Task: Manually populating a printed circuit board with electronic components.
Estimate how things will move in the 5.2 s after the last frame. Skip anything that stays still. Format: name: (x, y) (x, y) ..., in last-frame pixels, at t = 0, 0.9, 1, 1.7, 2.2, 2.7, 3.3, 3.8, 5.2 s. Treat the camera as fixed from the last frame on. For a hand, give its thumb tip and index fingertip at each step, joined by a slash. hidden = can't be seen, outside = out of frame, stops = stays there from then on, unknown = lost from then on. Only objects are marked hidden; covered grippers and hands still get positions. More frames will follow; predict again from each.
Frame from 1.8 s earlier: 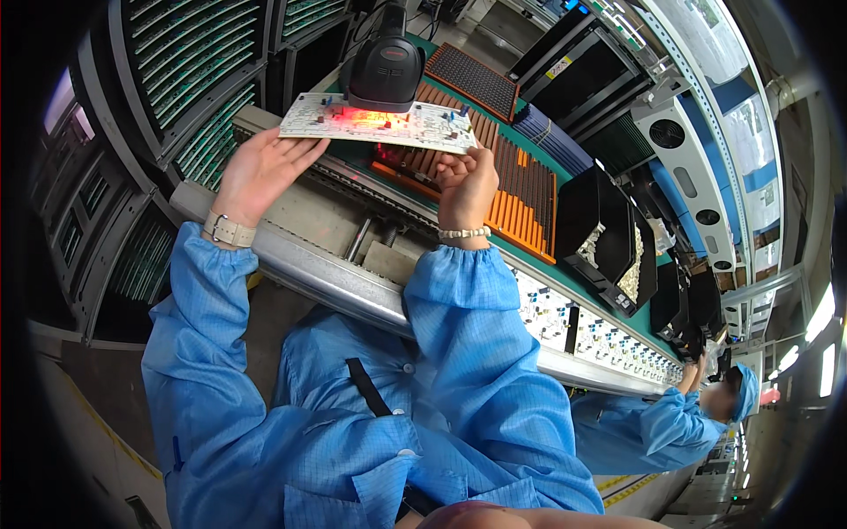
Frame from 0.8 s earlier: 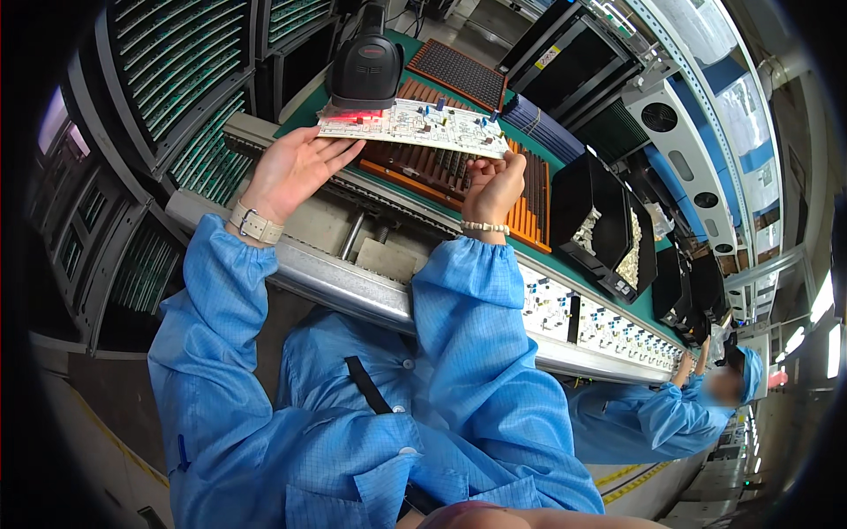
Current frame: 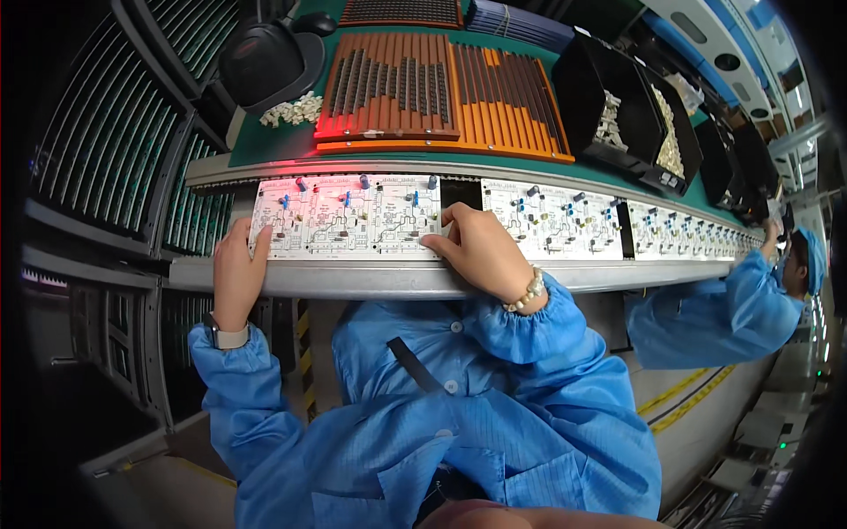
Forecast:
white printed circuit board: (347, 217) (398, 219) stops
left hand: (264, 229)/(256, 223) (285, 194)/(270, 195) (313, 168)/(302, 166) (372, 129)/(392, 107) (387, 118)/(387, 114) (448, 233)/(455, 221) (454, 227)/(458, 215) (457, 227)/(460, 217) (467, 224)/(467, 216)
right hand: (424, 239)/(444, 224) (564, 138)/(560, 128) (560, 144)/(554, 132) (556, 151)/(548, 139) (556, 147)/(550, 138) (502, 214)/(500, 198) (508, 211)/(506, 197) stops

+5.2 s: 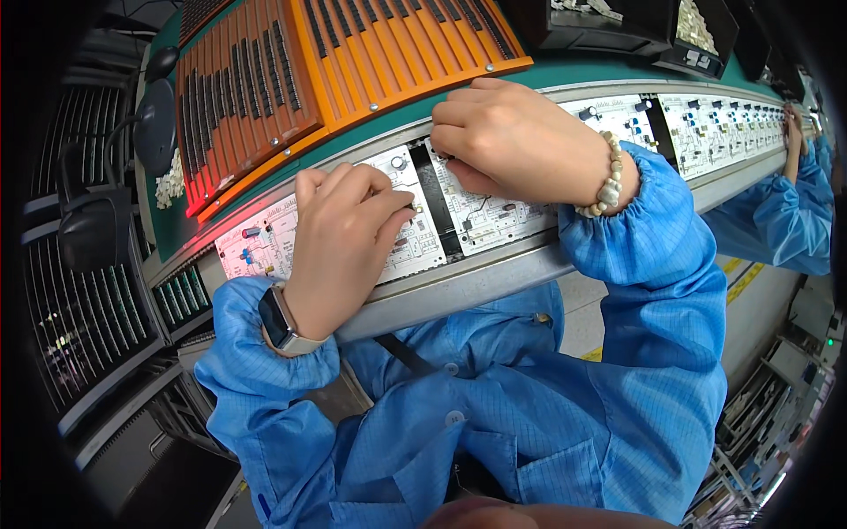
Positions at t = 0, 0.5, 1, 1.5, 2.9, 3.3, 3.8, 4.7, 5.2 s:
small black component: hidden hidden hidden hidden hidden hidden (311, 183) (341, 211) (356, 226)
left hand: (406, 216)/(402, 206) (400, 218)/(397, 205) (401, 218)/(403, 203) (382, 231)/(386, 206) (253, 131)/(251, 118) (246, 143)/(243, 133) (301, 196)/(290, 187) (338, 243)/(331, 237) (345, 239)/(339, 233)
right hand: (460, 162)/(455, 147) (455, 161)/(452, 148) (454, 158)/(451, 149) (470, 153)/(469, 142) (402, 258)/(388, 249) (407, 259)/(401, 254) (416, 272)/(391, 248) (495, 39)/(481, 28) (490, 38)/(485, 31)

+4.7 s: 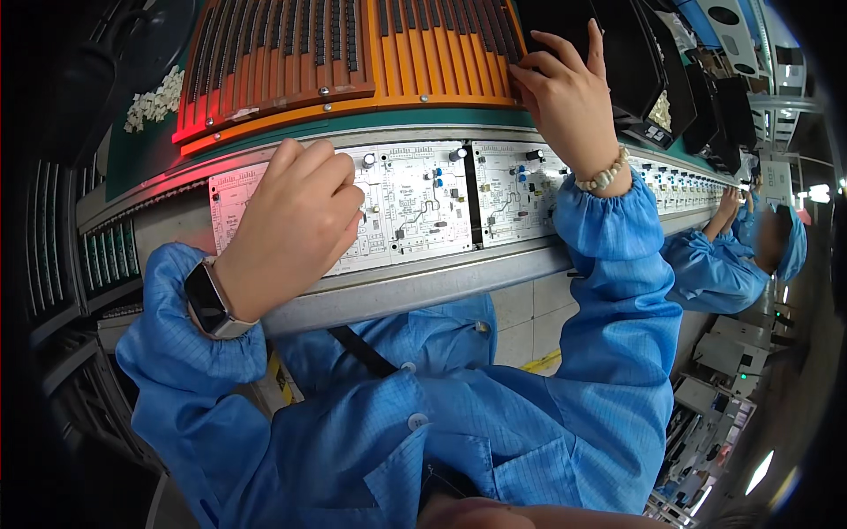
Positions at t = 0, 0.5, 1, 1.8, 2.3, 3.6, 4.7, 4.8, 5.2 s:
small black component: (362, 183) (369, 203) (375, 200) (384, 195) stops
small black chip: hidden hidden hidden (417, 188) (356, 242) (337, 241) stops
left hand: (348, 216)/(347, 206) (360, 212)/(356, 204) (364, 206)/(362, 203) (301, 77)/(315, 54) (310, 89)/(313, 78) (294, 95)/(304, 75) (152, 110)/(150, 103) (151, 109)/(150, 102) (140, 140)/(138, 127)
right hand: (526, 79)/(518, 67) (523, 77)/(520, 70) (525, 78)/(527, 74) (437, 191)/(433, 178) (371, 245)/(365, 229) (408, 227)/(380, 195) (567, 61)/(573, 64) (567, 61)/(574, 64) (568, 70)/(569, 63)

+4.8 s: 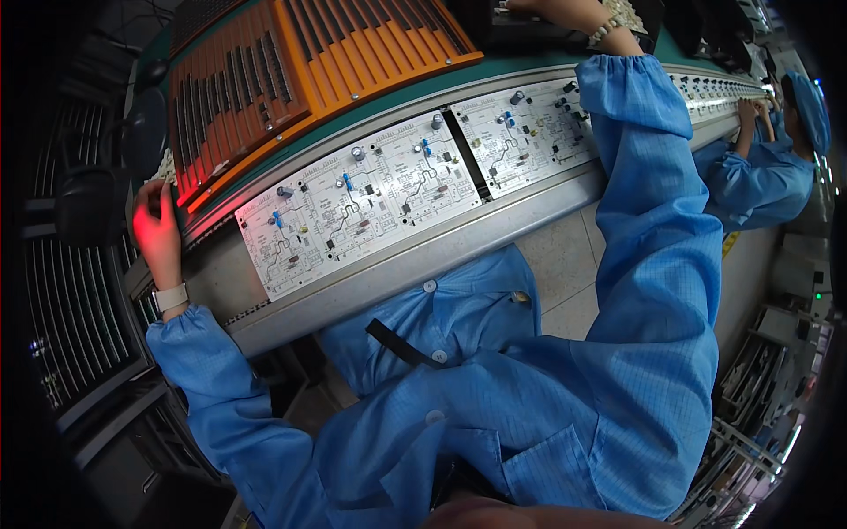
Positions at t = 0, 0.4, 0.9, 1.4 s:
left hand: (162, 188)/(160, 183) (159, 215)/(155, 206) (362, 201)/(364, 181) (376, 185)/(385, 155)
right hand: (507, 3)/(518, 3) (508, 11)/(509, 4) outside outside

